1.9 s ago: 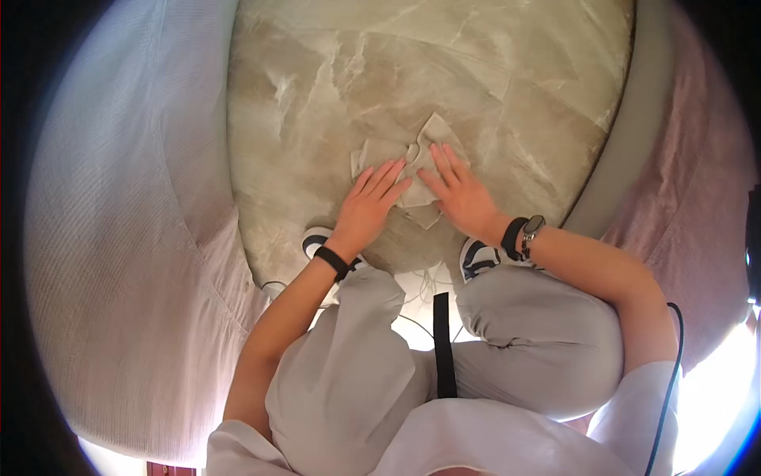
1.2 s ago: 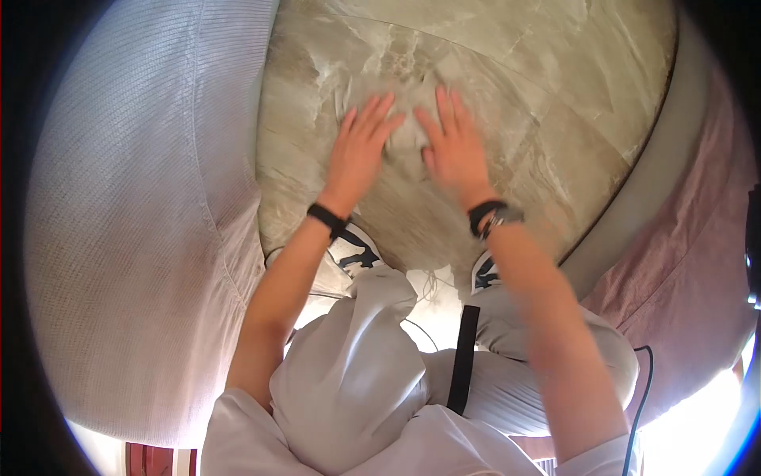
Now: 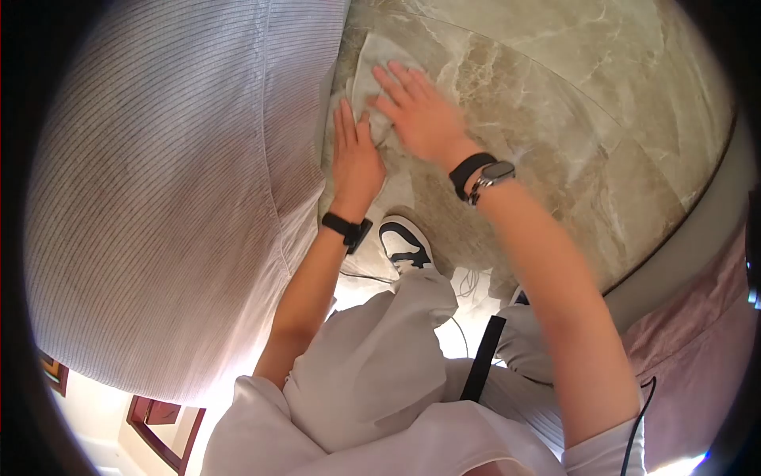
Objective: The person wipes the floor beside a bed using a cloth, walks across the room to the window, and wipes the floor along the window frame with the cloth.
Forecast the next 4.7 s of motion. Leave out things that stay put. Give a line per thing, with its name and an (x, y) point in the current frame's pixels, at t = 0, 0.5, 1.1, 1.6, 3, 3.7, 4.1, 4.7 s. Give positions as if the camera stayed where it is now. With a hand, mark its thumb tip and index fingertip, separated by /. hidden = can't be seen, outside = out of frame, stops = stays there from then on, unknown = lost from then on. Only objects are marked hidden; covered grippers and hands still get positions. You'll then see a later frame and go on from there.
beige cleaning cloth: (375, 86) (403, 72) (407, 64) (406, 24) (470, 97) (500, 73) (592, 166) (631, 53)
left hand: (372, 147)/(365, 112) (419, 117)/(398, 87) (412, 97)/(395, 68) (421, 57)/(402, 33) (458, 124)/(466, 94) (479, 87)/(493, 60) (568, 190)/(590, 177) (608, 52)/(624, 37)
right hand: (396, 117)/(373, 100) (428, 100)/(402, 77) (427, 82)/(402, 63) (422, 53)/(399, 29) (491, 120)/(477, 83) (523, 82)/(503, 55) (617, 197)/(602, 172) (645, 61)/(636, 34)

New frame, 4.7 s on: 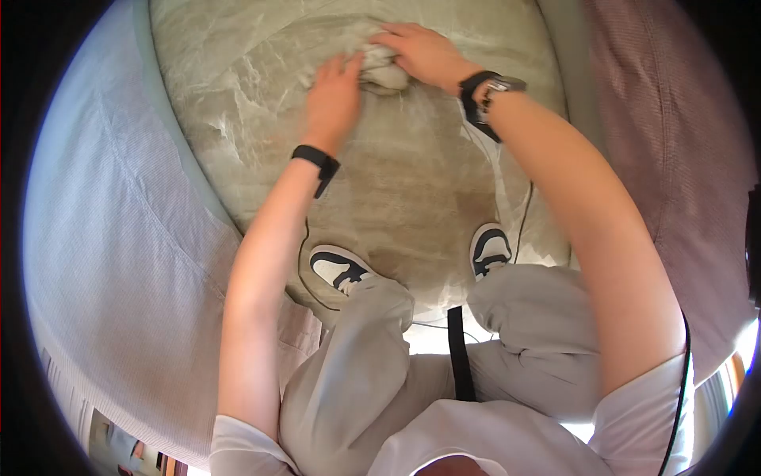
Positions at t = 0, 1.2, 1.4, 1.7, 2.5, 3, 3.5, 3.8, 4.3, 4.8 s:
beige cleaning cloth: (375, 62) (447, 106) (424, 51) (425, 91) (421, 70) (427, 73) (435, 109) (424, 77) (453, 108) (417, 45)
left hand: (352, 80)/(360, 52) (418, 105)/(447, 82) (405, 64)/(417, 35) (399, 98)/(414, 70) (394, 78)/(396, 58) (402, 75)/(404, 59) (412, 135)/(415, 113) (400, 92)/(407, 65) (436, 133)/(452, 105) (395, 50)/(409, 30)
right hand: (395, 56)/(372, 38) (466, 123)/(462, 95) (445, 67)/(439, 39) (444, 106)/(437, 76) (437, 85)/(433, 59) (444, 85)/(437, 63) (450, 117)/(440, 95) (448, 85)/(436, 65) (471, 120)/(452, 98) (439, 48)/(426, 24)

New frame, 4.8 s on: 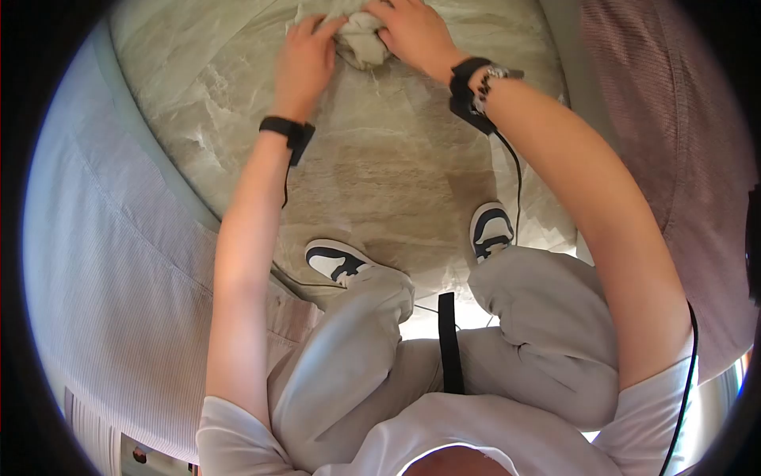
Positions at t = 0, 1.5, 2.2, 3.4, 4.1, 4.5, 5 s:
beige cleaning cloth: (358, 33) (240, 226) (207, 208) (377, 162) (542, 121) (537, 125) (472, 106)
left hand: (334, 44)/(346, 18) (233, 241)/(228, 226) (196, 213)/(191, 202) (359, 196)/(366, 175) (518, 145)/(534, 132) (509, 142)/(527, 132) (449, 117)/(469, 106)
right hand: (384, 33)/(365, 8) (266, 225)/(243, 215) (224, 201)/(205, 192) (408, 160)/(376, 158) (551, 149)/(547, 127) (546, 149)/(543, 126) (492, 123)/(480, 100)

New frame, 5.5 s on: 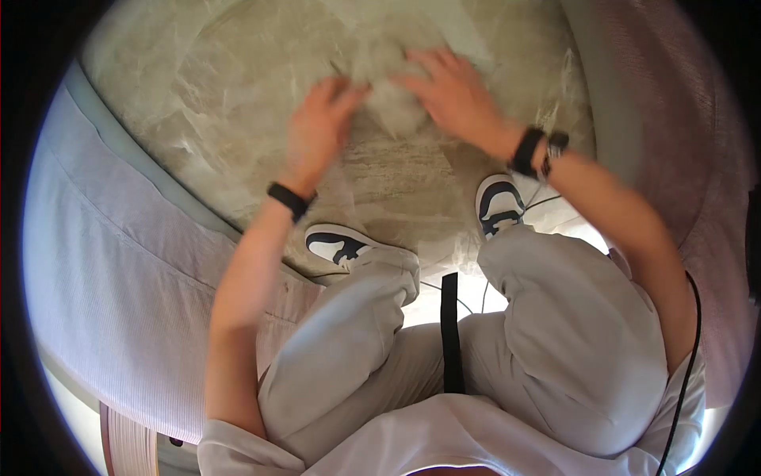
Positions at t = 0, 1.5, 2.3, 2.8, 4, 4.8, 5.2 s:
beige cleaning cloth: (383, 86) (253, 187) (253, 220) (201, 216) (237, 229) (242, 440) (300, 469)
left hand: (342, 110)/(366, 87) (246, 211)/(245, 191) (254, 240)/(242, 224) (211, 232)/(198, 219) (251, 238)/(237, 229) (257, 446)/(238, 447) (305, 470)/(288, 472)
right hand: (423, 95)/(394, 77) (284, 183)/(255, 183) (287, 220)/(262, 213) (351, 154)/(335, 137) (443, 176)/(441, 140) (523, 414)/(522, 402) (544, 411)/(541, 401)

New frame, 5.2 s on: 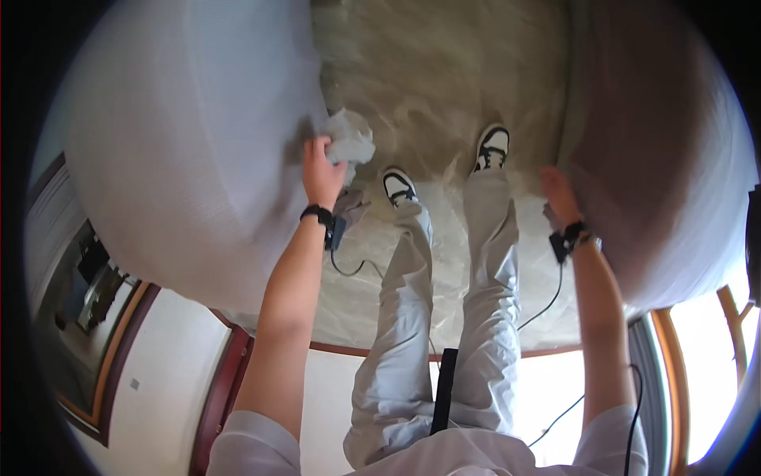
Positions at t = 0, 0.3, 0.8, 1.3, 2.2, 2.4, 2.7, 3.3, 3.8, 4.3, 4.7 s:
beige cleaning cloth: (347, 139) (349, 124) (366, 106) (390, 161) (379, 120) (373, 127) (365, 133) (363, 181) (370, 124) (403, 119) (445, 163)
left hand: (339, 155)/(329, 140) (342, 133)/(335, 121) (360, 109)/(361, 90) (378, 172)/(389, 162) (368, 124)/(382, 112) (366, 133)/(377, 123) (375, 153)/(371, 141) (376, 193)/(374, 191) (377, 137)/(369, 124) (408, 132)/(400, 119) (445, 168)/(445, 160)
right hand: (542, 177)/(539, 172) (473, 164)/(471, 160) (428, 145)/(424, 139) (406, 167)/(397, 158) (401, 141)/(391, 130) (393, 142)/(387, 129) (377, 142)/(370, 134) (378, 189)/(371, 186) (409, 149)/(401, 141) (435, 141)/(432, 130) (451, 160)/(446, 154)

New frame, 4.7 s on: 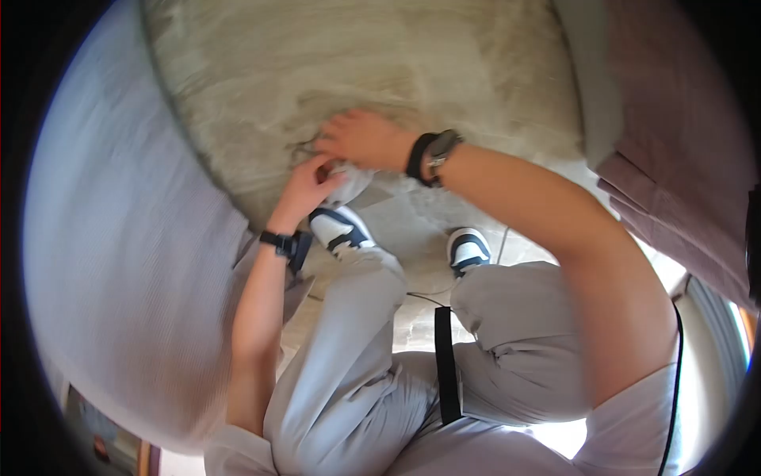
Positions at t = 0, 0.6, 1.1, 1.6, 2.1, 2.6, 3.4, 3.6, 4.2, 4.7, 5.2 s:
beige cleaning cloth: (338, 169) (432, 83) (443, 162) (485, 20) (470, 129) (553, 20) (558, 86) (558, 46) (555, 110) (503, 121) (337, 161)
left hand: (343, 179)/(340, 163) (440, 98)/(438, 81) (449, 176)/(454, 164) (489, 31)/(492, 11) (462, 161)/(472, 138) (549, 37)/(559, 20) (553, 105)/(563, 91) (559, 65)/(568, 52) (542, 132)/(554, 120) (479, 160)/(496, 146) (336, 202)/(342, 178)
right hand: (347, 157)/(324, 147) (455, 86)/(444, 70) (468, 167)/(458, 149) (504, 34)/(497, 9) (487, 163)/(479, 135) (566, 40)/(568, 20) (560, 109)/(571, 93) (569, 67)/(577, 50) (556, 139)/(566, 117) (505, 167)/(507, 151) (368, 187)/(356, 174)

